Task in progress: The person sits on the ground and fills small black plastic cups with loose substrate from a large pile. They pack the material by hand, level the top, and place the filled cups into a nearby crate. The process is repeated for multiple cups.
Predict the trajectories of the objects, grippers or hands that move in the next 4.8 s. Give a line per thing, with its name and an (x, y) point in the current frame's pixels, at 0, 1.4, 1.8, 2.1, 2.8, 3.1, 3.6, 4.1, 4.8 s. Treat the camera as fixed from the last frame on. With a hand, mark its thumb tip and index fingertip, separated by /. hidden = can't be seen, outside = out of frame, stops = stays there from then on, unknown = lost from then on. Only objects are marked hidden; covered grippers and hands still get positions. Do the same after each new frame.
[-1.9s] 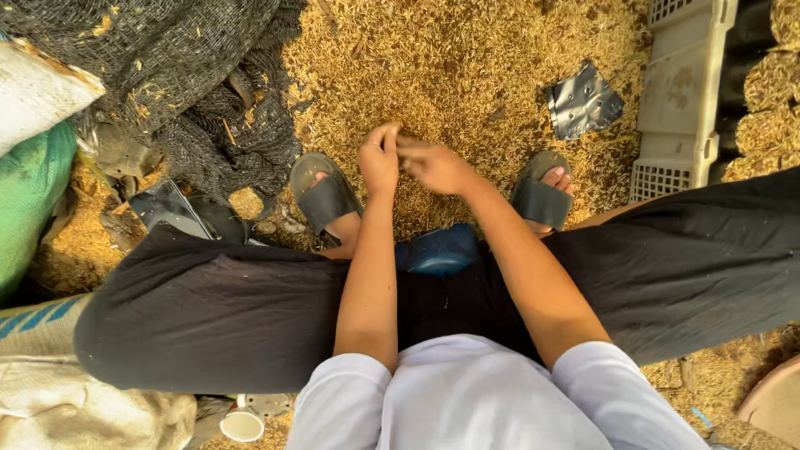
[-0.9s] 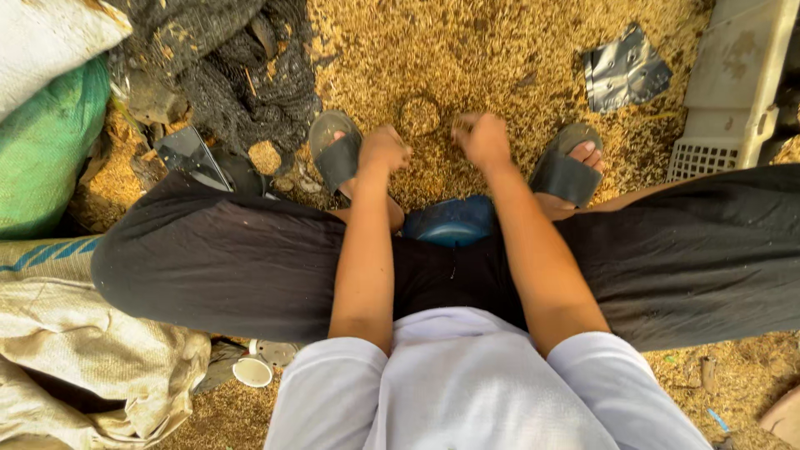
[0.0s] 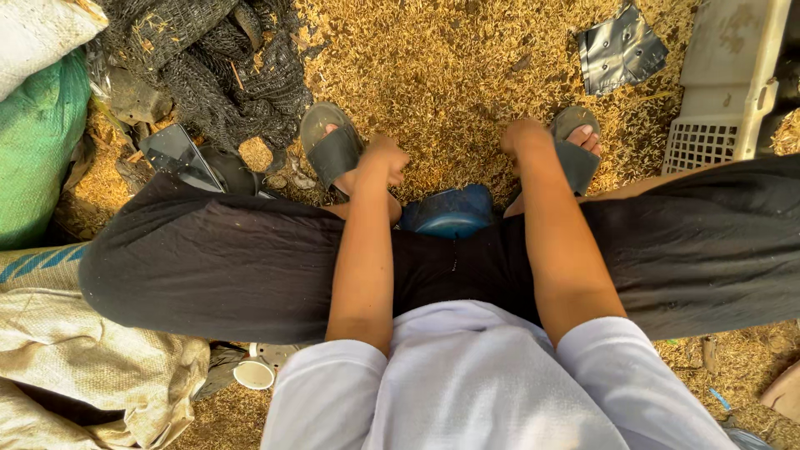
left hand: (403, 164)/(389, 157) (398, 104)/(394, 85) (397, 93)/(397, 83) (400, 100)/(395, 79) (402, 91)/(389, 74) (407, 89)/(407, 83) (382, 80)/(379, 89) (249, 61)/(184, 69) (387, 123)/(364, 120)
right hand: (494, 134)/(506, 126) (423, 97)/(417, 86) (440, 109)/(429, 92) (435, 104)/(431, 93) (434, 87)/(424, 85) (432, 97)/(428, 88) (434, 94)/(428, 96) (435, 89)/(431, 82) (487, 77)/(486, 81)

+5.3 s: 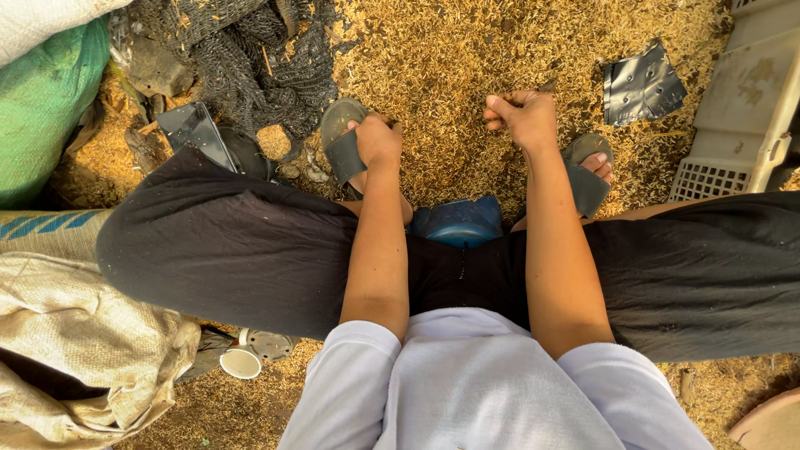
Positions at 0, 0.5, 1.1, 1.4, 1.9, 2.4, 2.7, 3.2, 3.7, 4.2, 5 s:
small black plastic cup: (431, 111) (431, 111) (431, 111) (431, 111) (431, 111) (431, 111) (431, 111) (414, 115) (432, 120) (442, 117) (445, 102)
left hand: (399, 123)/(383, 121) (394, 119)/(381, 120) (415, 133)/(403, 90) (429, 145)/(403, 110) (441, 155)/(421, 136) (437, 115)/(433, 109) (421, 86)/(416, 67) (398, 112)/(398, 107) (424, 105)/(408, 120) (424, 107)/(419, 119) (450, 103)/(439, 85)
right hand: (490, 92)/(489, 99) (502, 99)/(498, 90) (450, 157)/(482, 101) (481, 88)/(489, 85) (453, 157)/(483, 128) (454, 109)/(455, 107) (455, 102)/(462, 97) (424, 134)/(407, 108) (434, 155)/(457, 101) (434, 153)/(431, 112) (458, 103)/(453, 76)

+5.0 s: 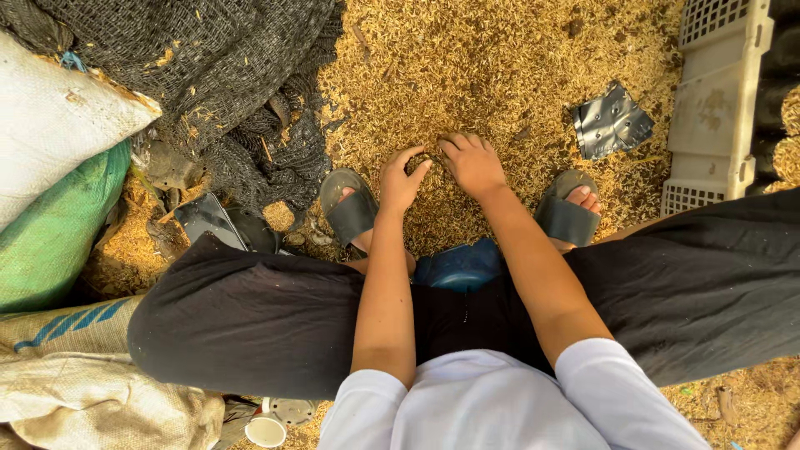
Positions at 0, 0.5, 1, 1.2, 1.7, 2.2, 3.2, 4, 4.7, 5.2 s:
left hand: (434, 156)/(422, 140) (404, 138)/(403, 152) (388, 165)/(384, 162) (433, 196)/(401, 183) (458, 200)/(421, 178) (435, 196)/(402, 185) (431, 194)/(407, 188) (452, 204)/(439, 202) (458, 201)/(446, 224) (463, 211)/(446, 209)
right hand: (442, 155)/(433, 132) (432, 156)/(423, 141) (408, 159)/(400, 144) (445, 163)/(456, 126) (449, 162)/(459, 145) (420, 139)/(426, 129) (484, 121)/(480, 117) (360, 178)/(333, 110) (443, 197)/(456, 209) (475, 140)/(508, 118)

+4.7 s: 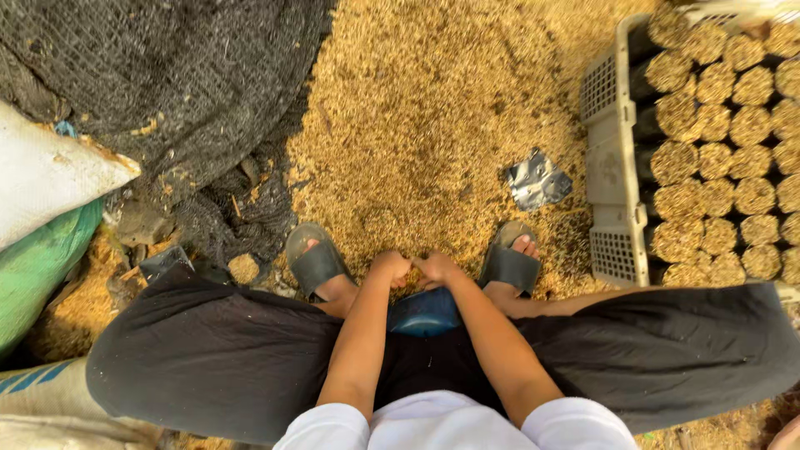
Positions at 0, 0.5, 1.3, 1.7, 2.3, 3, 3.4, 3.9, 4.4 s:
small black plastic cup: (402, 229) (402, 229) (402, 229) (402, 229) (402, 229) (402, 229) (375, 227) (378, 226) (367, 232)
left hand: (418, 255)/(408, 278) (423, 265)/(408, 264) (370, 241)/(367, 240) (266, 191)/(260, 194) (351, 204)/(343, 192) (376, 219)/(367, 204) (383, 218)/(378, 230) (388, 216)/(384, 228) (388, 214)/(378, 223)
right hand: (403, 252)/(416, 263) (428, 200)/(455, 182) (419, 231)/(414, 210) (407, 209)/(406, 202) (445, 214)/(447, 200) (402, 232)/(415, 214) (391, 223)/(396, 203) (441, 191)/(443, 190) (391, 243)/(390, 204)

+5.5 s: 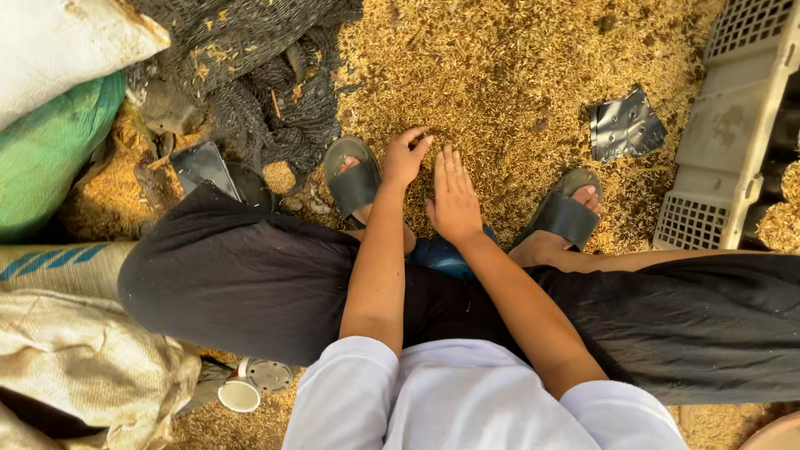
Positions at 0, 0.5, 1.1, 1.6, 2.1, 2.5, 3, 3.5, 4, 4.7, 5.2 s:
small black plastic cup: (431, 148) (431, 152) (440, 148) (451, 156) (459, 148) (497, 135) outside (796, 248) outside outside outside
left hand: (437, 131)/(430, 119) (419, 135)/(418, 157) (416, 129)/(418, 134) (420, 137)/(415, 127) (421, 126)/(419, 117) (452, 83)/(447, 93) (438, 53)/(450, 61) (425, 84)/(432, 88) (428, 106)/(429, 110) (432, 115)/(433, 117) (599, 107)/(616, 97)
right hand: (427, 193)/(440, 144) (437, 192)/(420, 151) (413, 205)/(419, 153) (433, 144)/(442, 132) (434, 136)/(445, 124) (480, 92)/(480, 91) outside (779, 254)/(780, 251) (793, 241)/(797, 245) outside outside

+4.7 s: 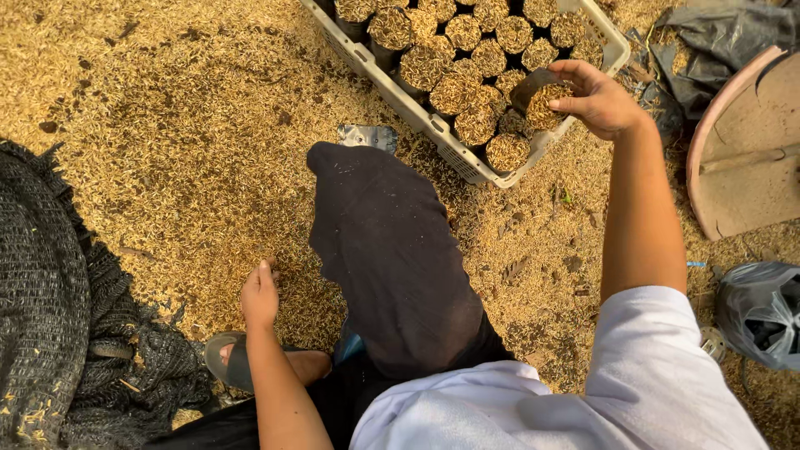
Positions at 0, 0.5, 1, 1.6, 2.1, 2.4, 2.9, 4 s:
small black plastic cup: (541, 100) (423, 63) (263, 196) (226, 205) (209, 215) (222, 206) (251, 207) (267, 208)
left hand: (264, 263)/(273, 258) (311, 181)/(319, 162) (250, 215)/(261, 161) (218, 230)/(220, 172) (238, 230)/(184, 189) (254, 227)/(187, 187) (252, 235)/(232, 159) (232, 202)/(268, 164)
right hand: (552, 106)/(546, 73) (456, 53)/(387, 24) (255, 220)/(203, 161) (246, 235)/(208, 193) (217, 201)/(211, 182) (236, 190)/(234, 171) (245, 201)/(200, 163) (282, 254)/(223, 215)

